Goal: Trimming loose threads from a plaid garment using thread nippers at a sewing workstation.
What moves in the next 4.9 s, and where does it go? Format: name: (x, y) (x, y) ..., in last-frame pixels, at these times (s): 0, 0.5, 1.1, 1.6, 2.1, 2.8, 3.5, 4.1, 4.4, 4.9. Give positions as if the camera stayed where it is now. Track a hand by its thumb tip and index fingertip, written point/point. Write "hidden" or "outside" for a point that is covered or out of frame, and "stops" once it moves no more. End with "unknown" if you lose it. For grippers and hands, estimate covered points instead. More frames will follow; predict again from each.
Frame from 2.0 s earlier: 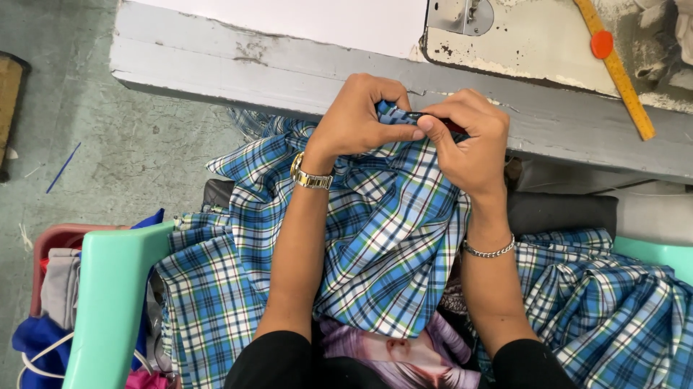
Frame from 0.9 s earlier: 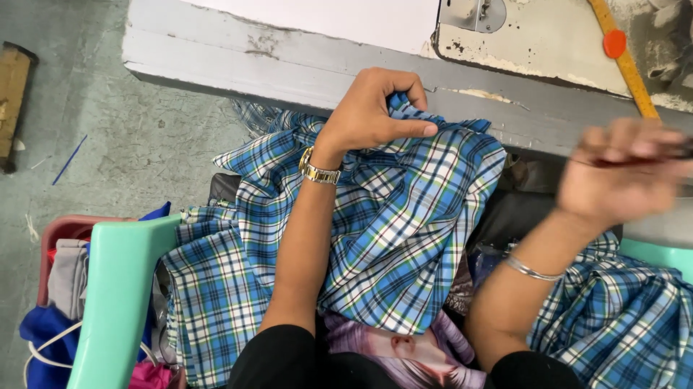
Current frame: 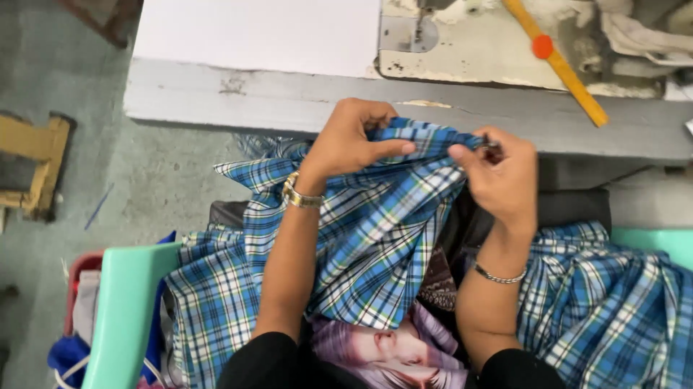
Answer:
blue plaid garment: (363, 225) (382, 217) (360, 196) stops
red-handled thread nippers: (489, 146) (508, 119) (412, 80) (412, 79) (406, 80) (407, 89) stops
left hand: (409, 147)/(395, 135) (439, 115)/(421, 121) (379, 86)/(365, 107) (376, 92)/(374, 105) (377, 95)/(374, 105) (379, 102)/(363, 111) (378, 98)/(370, 112) (379, 103)/(364, 116) (377, 100)/(375, 101) (378, 101)/(375, 104)
right hand: (448, 143)/(464, 154) (463, 130)/(479, 134) (409, 79)/(411, 87) (405, 88)/(406, 76) (404, 91)/(400, 78) (404, 96)/(400, 86) stops

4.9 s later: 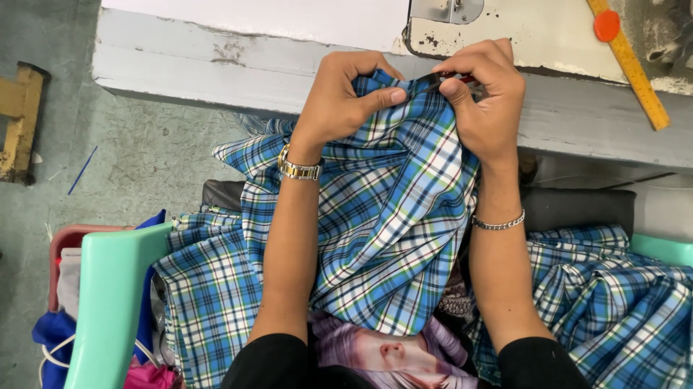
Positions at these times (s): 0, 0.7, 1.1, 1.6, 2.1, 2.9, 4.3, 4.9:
red-handled thread nippers: (442, 78) (440, 80) (439, 82) (438, 83) (436, 80) (428, 81) (422, 80) (421, 80)
left hand: (410, 91)/(403, 91) (412, 95)/(405, 96) (411, 96)/(404, 99) (412, 92)/(409, 95) (410, 89)/(396, 100) (408, 89)/(380, 104) (409, 91)/(395, 101) (409, 89)/(385, 104)
right hand: (442, 84)/(435, 72) (440, 91)/(431, 76) (439, 95)/(429, 79) (436, 95)/(428, 81) (432, 88)/(427, 78) (422, 82)/(420, 81) (416, 82)/(416, 84) (413, 79)/(411, 80)

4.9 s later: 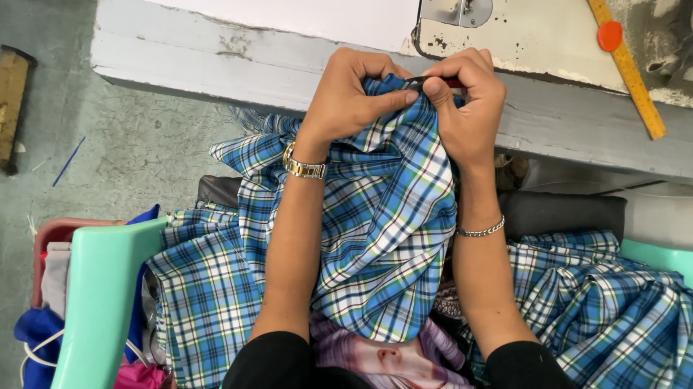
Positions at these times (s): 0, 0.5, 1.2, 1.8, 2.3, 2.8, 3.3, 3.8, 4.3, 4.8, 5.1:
blue plaid garment: (370, 211) (369, 211) (379, 216) (388, 212) (380, 211) (374, 217) (373, 221) (371, 221) (374, 221) (379, 218) (381, 217)
red-handled thread nippers: (433, 82) (431, 83) (492, 63) (460, 104) (453, 90) (454, 70) (432, 90) (430, 92) (430, 96) (465, 72) (441, 98)
left hand: (421, 91)/(396, 105) (421, 93)/(396, 109) (426, 87)/(412, 96) (410, 78)/(392, 98) (412, 74)/(406, 87) (419, 89)/(412, 100) (420, 99)/(406, 103) (421, 104)/(405, 101) (419, 107)/(405, 100) (424, 96)/(403, 101) (409, 74)/(397, 87)
right hand: (427, 81)/(423, 82) (423, 83)/(421, 82) (514, 67)/(464, 65) (429, 90)/(446, 114) (429, 75)/(439, 80) (459, 75)/(447, 85) (426, 96)/(431, 94) (424, 94)/(432, 96) (424, 96)/(431, 99) (463, 75)/(454, 72) (407, 111)/(422, 90)

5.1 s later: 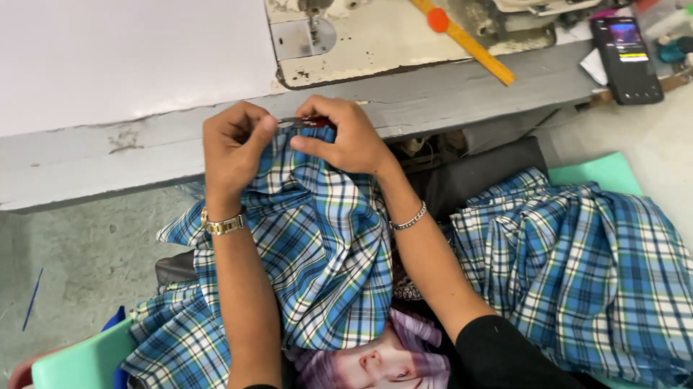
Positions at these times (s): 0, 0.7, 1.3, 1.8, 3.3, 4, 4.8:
blue plaid garment: (305, 240) (310, 241) (322, 296) (344, 368) (298, 233) (292, 247) (294, 250)
red-handled thread nippers: (312, 122) (328, 133) (426, 232) (550, 255) (329, 110) (322, 109) (341, 115)
left hand: (274, 114)/(273, 127) (289, 130)/(281, 146) (312, 245)/(289, 247) outside/(228, 366) (292, 131)/(287, 111) (291, 131)/(284, 117) (286, 135)/(270, 127)
right hand: (287, 143)/(294, 122) (302, 140)/(320, 148) (389, 236)/(403, 230) (536, 262)/(504, 247) (307, 121)/(311, 110) (295, 125)/(301, 113) (319, 133)/(331, 119)

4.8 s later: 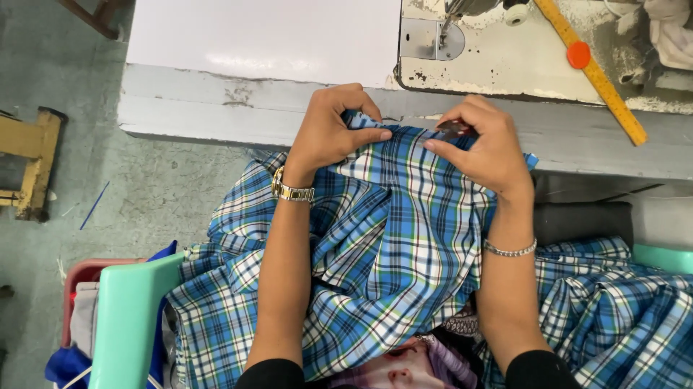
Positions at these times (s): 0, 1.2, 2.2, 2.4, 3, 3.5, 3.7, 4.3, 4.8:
blue plaid garment: (363, 249) (374, 245) (375, 250) (369, 243) (373, 260) stops
red-handled thread nippers: (452, 130) (477, 166) (446, 163) (434, 146) (493, 159) (497, 158) (477, 164) (482, 162) (482, 157)
left hand: (393, 134)/(382, 123) (383, 138)/(381, 117) (399, 158)/(404, 137) (391, 128)/(381, 117) (443, 163)/(436, 147) (441, 175)/(443, 162) (443, 169)/(440, 156) (410, 167)/(422, 148) (460, 158)/(445, 141)
right hand: (423, 141)/(439, 130) (446, 158)/(448, 153) (424, 144)/(436, 158) (413, 121)/(423, 136) (456, 134)/(457, 151) (465, 139)/(451, 145) (441, 158)/(445, 154) (442, 154)/(444, 152) (441, 151)/(447, 154)

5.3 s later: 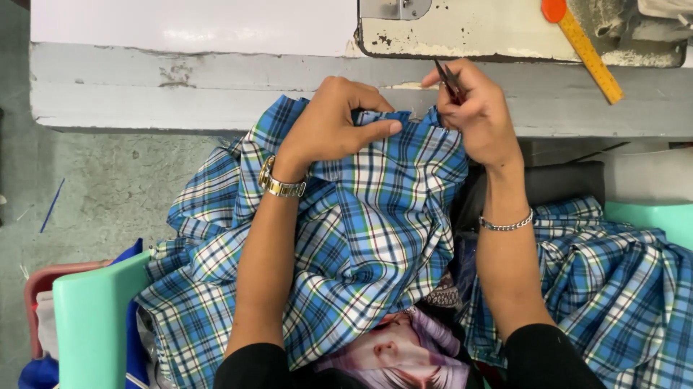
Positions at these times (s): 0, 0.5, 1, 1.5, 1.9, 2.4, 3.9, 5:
red-handled thread nippers: (450, 84) (440, 114) (436, 117) (434, 120) stops
right hand: (461, 92)/(426, 86) (433, 118)/(431, 125) (427, 121)/(430, 129) (426, 125)/(428, 130) (427, 125)/(432, 134) (423, 124)/(426, 133) stops

